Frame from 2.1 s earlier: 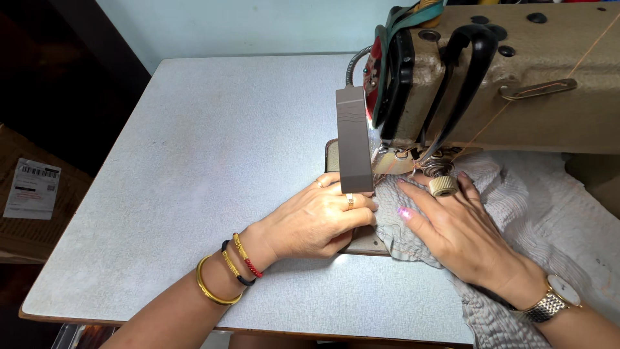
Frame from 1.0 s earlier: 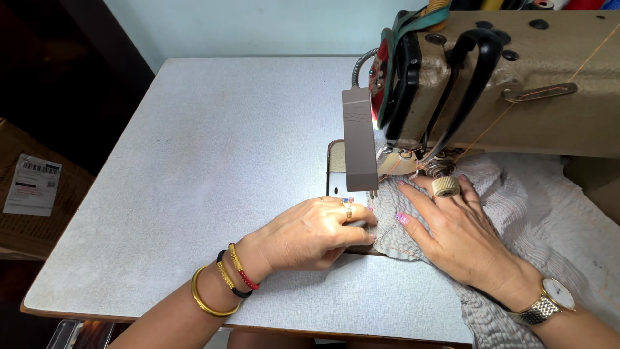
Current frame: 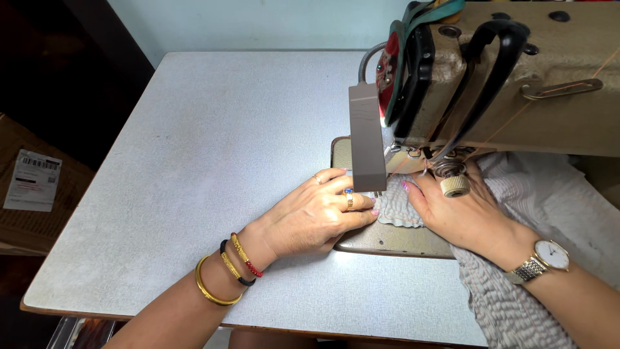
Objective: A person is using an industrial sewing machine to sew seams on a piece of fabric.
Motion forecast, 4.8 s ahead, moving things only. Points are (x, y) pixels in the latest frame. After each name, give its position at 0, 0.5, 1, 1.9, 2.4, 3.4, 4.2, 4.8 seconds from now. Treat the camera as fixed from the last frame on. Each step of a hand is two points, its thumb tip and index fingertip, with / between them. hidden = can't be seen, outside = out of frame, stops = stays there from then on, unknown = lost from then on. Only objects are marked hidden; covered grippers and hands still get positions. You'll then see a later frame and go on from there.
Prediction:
light gray crinkled fabric piece: (515, 208) (517, 204) (521, 202) (338, 107) (217, 186) (238, 243) (240, 245) (230, 241)
left hand: (354, 224)/(372, 219) (350, 211)/(368, 205) (341, 190)/(356, 189) (355, 133)/(334, 130) (317, 239)/(279, 218) (416, 290)/(395, 216) (409, 265)/(384, 206) (385, 255)/(370, 183)
right hand: (405, 187)/(412, 175) (407, 183)/(416, 181) (393, 198)/(401, 172) (480, 176)/(481, 186) (452, 182)/(453, 183) (437, 215)/(406, 204) (441, 213)/(414, 208) (435, 230)/(399, 225)

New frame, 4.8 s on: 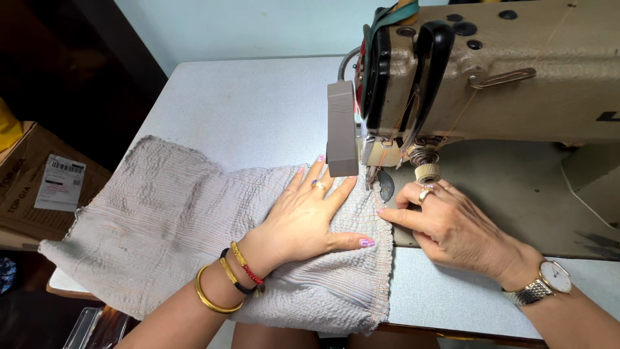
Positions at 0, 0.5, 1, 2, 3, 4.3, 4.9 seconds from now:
light gray crinkled fabric piece: (225, 228) (225, 229) (221, 228) (225, 209) (232, 208) (237, 196) (235, 187)
left hand: (369, 242)/(357, 176) (378, 245)/(353, 184) (373, 245)/(353, 180) (368, 200)/(358, 140) (372, 253)/(357, 193) (376, 208)/(366, 152) (358, 142)/(357, 139)
right hand: (417, 219)/(382, 214) (412, 222)/(381, 218) (409, 220)/(379, 216) (422, 208)/(383, 191) (419, 209)/(377, 198) stops

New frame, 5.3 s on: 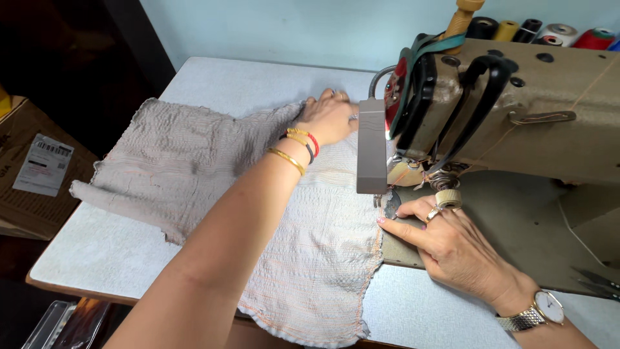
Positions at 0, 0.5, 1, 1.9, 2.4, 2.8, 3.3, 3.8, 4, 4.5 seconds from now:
light gray crinkled fabric piece: (242, 170) (256, 196) (259, 191) (258, 184) (262, 176) (264, 170) (267, 154) (270, 144) stops
left hand: (359, 122)/(360, 114) (322, 113)/(320, 114) (386, 317)/(379, 247) (383, 270)/(368, 208) (383, 253)/(367, 194) (388, 241)/(376, 178) (388, 220)/(384, 169) (388, 226)/(391, 168) (388, 223)/(389, 163) (286, 157)/(281, 121)
right hand: (419, 232)/(383, 222) (417, 234)/(383, 223) (419, 235)/(384, 223) (421, 236)/(385, 226) (420, 236)/(386, 223) (433, 229)/(390, 211) (435, 228)/(394, 207) (435, 228)/(397, 206) (435, 226)/(397, 207) (394, 243)/(372, 228)

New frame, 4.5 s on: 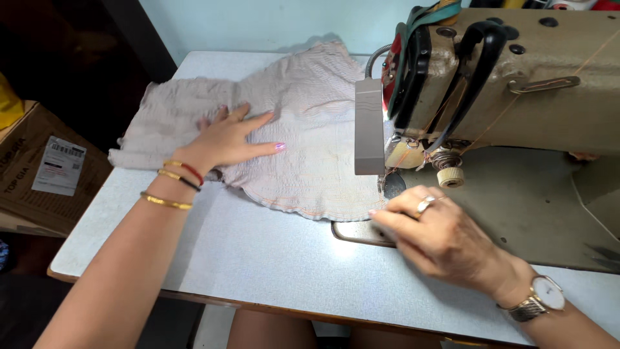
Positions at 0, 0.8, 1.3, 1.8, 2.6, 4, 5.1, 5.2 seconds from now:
light gray crinkled fabric piece: (271, 134) (314, 263) (443, 277) (460, 268) (466, 266) (491, 258) (490, 248) (488, 245)
left hand: (286, 146)/(280, 110) (312, 235)/(276, 236) (355, 252)/(363, 215) (391, 260)/(377, 216) (390, 257)/(386, 208) (400, 266)/(392, 215) (396, 255)/(384, 215) (397, 258)/(384, 219)
right hand: (395, 226)/(373, 212) (433, 274)/(429, 283) (484, 194)/(471, 205) (466, 161)/(487, 173) (429, 180)/(434, 166) (428, 218)/(413, 180) (419, 181)/(427, 194) (414, 177)/(423, 191)

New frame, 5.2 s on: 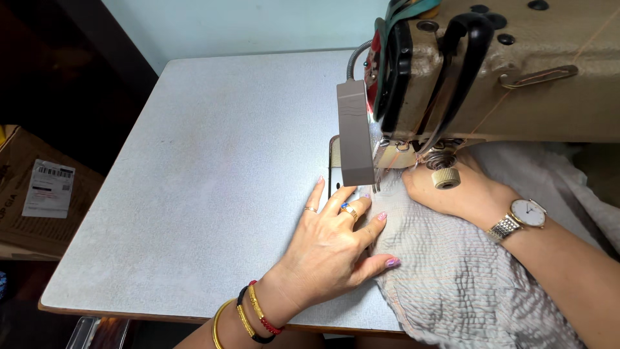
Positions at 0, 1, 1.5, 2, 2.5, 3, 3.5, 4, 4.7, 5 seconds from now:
light gray crinkled fabric piece: (489, 240) (511, 218) (515, 215) (517, 212) (513, 207) (514, 207) (515, 203) (518, 194) (476, 172) (275, 157)
left hand: (396, 262)/(379, 222) (396, 254)/(375, 227) (398, 258)/(378, 227) (393, 249)/(376, 228) (383, 233)/(373, 228) (381, 235)/(368, 226) (371, 223)/(369, 199) (362, 179)/(363, 161) (344, 144)/(332, 151) (321, 217)/(296, 214)
right hand: (408, 174)/(419, 187) (407, 235)/(405, 203) (405, 236)/(404, 191) (401, 218)/(402, 176) (398, 232)/(393, 216) (396, 233)/(390, 204) (399, 213)/(389, 183) (393, 185)/(381, 164) (457, 232)/(484, 232) (430, 221)/(440, 217)

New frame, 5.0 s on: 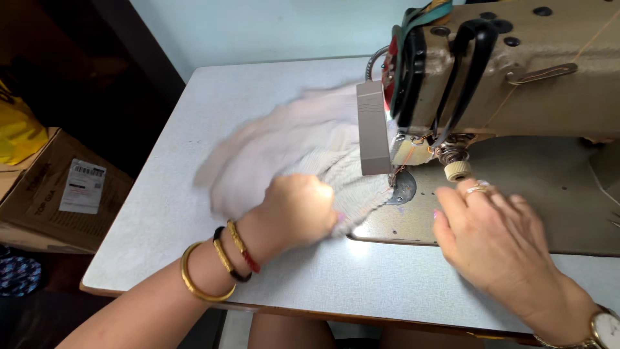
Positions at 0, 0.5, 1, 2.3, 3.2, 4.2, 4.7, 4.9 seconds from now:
light gray crinkled fabric piece: (295, 155) (271, 199) (271, 213) (265, 216) (267, 219) (262, 213) (262, 204) (261, 195)
left hand: (337, 211)/(314, 209) (383, 265)/(386, 206) (408, 265)/(387, 205) (400, 197)/(361, 168) (412, 264)/(398, 220) (404, 229)/(378, 180) (400, 208)/(385, 154) (400, 200)/(388, 146)
right hand: (443, 216)/(454, 213) (435, 225)/(402, 199) (433, 220)/(403, 197) (441, 220)/(404, 202) (442, 221)/(406, 206) (442, 225)/(404, 211) (445, 223)/(406, 209) (445, 224)/(405, 203)

